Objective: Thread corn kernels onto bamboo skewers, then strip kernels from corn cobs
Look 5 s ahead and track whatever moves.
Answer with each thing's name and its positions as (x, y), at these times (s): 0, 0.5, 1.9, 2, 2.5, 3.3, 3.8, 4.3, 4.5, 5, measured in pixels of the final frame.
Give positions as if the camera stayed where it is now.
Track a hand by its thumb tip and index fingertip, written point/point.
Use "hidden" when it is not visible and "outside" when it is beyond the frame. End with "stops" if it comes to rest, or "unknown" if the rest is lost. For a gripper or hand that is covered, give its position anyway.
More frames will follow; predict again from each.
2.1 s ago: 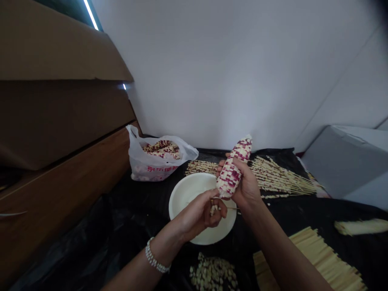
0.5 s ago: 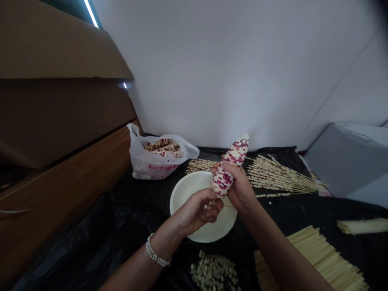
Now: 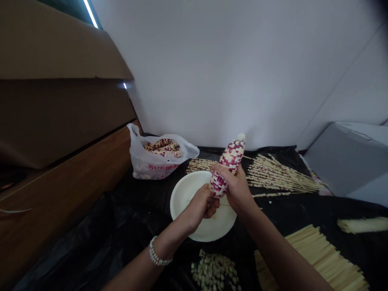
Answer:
left hand: (218, 194)/(218, 194) (216, 187)/(217, 195) (217, 193)/(218, 194) (216, 197)/(217, 193) (216, 200)/(217, 194) (214, 203)/(216, 194) (212, 189)/(216, 197) (214, 199)/(217, 194) (213, 204)/(218, 194) (216, 199)/(216, 195)

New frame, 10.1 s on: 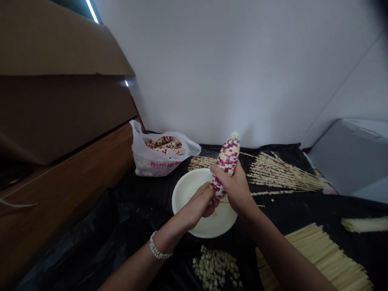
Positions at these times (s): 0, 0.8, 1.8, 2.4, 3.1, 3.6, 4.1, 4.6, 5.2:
left hand: (217, 192)/(218, 193) (215, 192)/(219, 193) (218, 191)/(219, 192) (217, 188)/(219, 193) (216, 190)/(219, 193) (218, 188)/(218, 193) (212, 190)/(213, 188) (210, 185)/(215, 195) (210, 184)/(215, 191)
right hand: (213, 166)/(221, 161) (217, 163)/(223, 159) (217, 163)/(223, 159) (216, 164)/(223, 159) (217, 163)/(223, 158) (210, 169)/(220, 162) (221, 161)/(224, 154) (216, 166)/(223, 158) (217, 164)/(223, 157)

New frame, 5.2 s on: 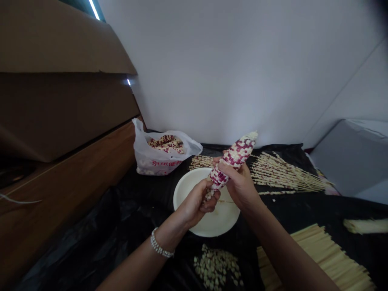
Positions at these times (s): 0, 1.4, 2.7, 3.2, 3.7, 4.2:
purple and white corn cob: (233, 161) (233, 159) (219, 176) stops
handful of loose corn kernels: (209, 195) hidden (200, 186) hidden hidden hidden
left hand: (212, 183)/(217, 190) (208, 170)/(214, 180) (206, 176)/(205, 180) (206, 180)/(206, 179) (205, 187)/(204, 181) (206, 180)/(205, 181)
right hand: (220, 163)/(226, 157) (220, 165)/(222, 155) (221, 192)/(211, 164) (220, 193)/(212, 169) (219, 192)/(213, 172) (220, 193)/(214, 175)

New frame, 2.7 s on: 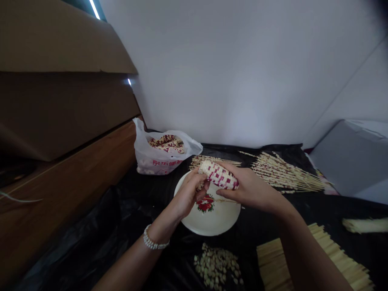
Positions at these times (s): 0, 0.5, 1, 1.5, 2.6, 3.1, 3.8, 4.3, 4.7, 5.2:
left hand: (207, 175)/(206, 179) (206, 179)/(206, 178) (206, 186)/(205, 181) (206, 179)/(206, 180) (206, 174)/(205, 182) (206, 185)/(204, 181) (202, 173)/(205, 182) (204, 183)/(202, 182) (203, 174)/(203, 183) (203, 174)/(203, 183)
right hand: (221, 191)/(211, 164) (221, 192)/(213, 168) (220, 191)/(213, 171) (221, 192)/(214, 175) (222, 191)/(215, 173) (219, 192)/(213, 173) (222, 190)/(215, 169) stops

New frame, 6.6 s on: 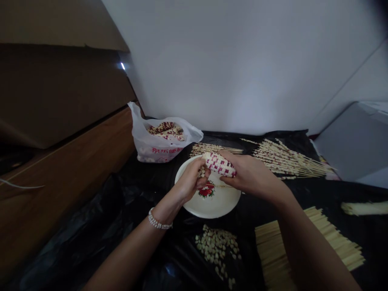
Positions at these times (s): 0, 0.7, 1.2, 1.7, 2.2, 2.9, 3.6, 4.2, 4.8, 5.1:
left hand: (207, 160)/(207, 170) (207, 168)/(206, 169) (205, 168)/(204, 169) (200, 161)/(203, 167) (205, 168)/(204, 172) (203, 172)/(201, 171) (205, 163)/(205, 169) (206, 164)/(204, 170) (207, 169)/(205, 170) (206, 170)/(205, 170)
right hand: (226, 176)/(217, 153) (227, 178)/(215, 161) (222, 177)/(215, 162) (223, 176)/(215, 154) (223, 175)/(214, 154) (217, 178)/(209, 158) (222, 175)/(213, 155) (222, 176)/(213, 158) (222, 177)/(214, 160) (222, 178)/(214, 161)

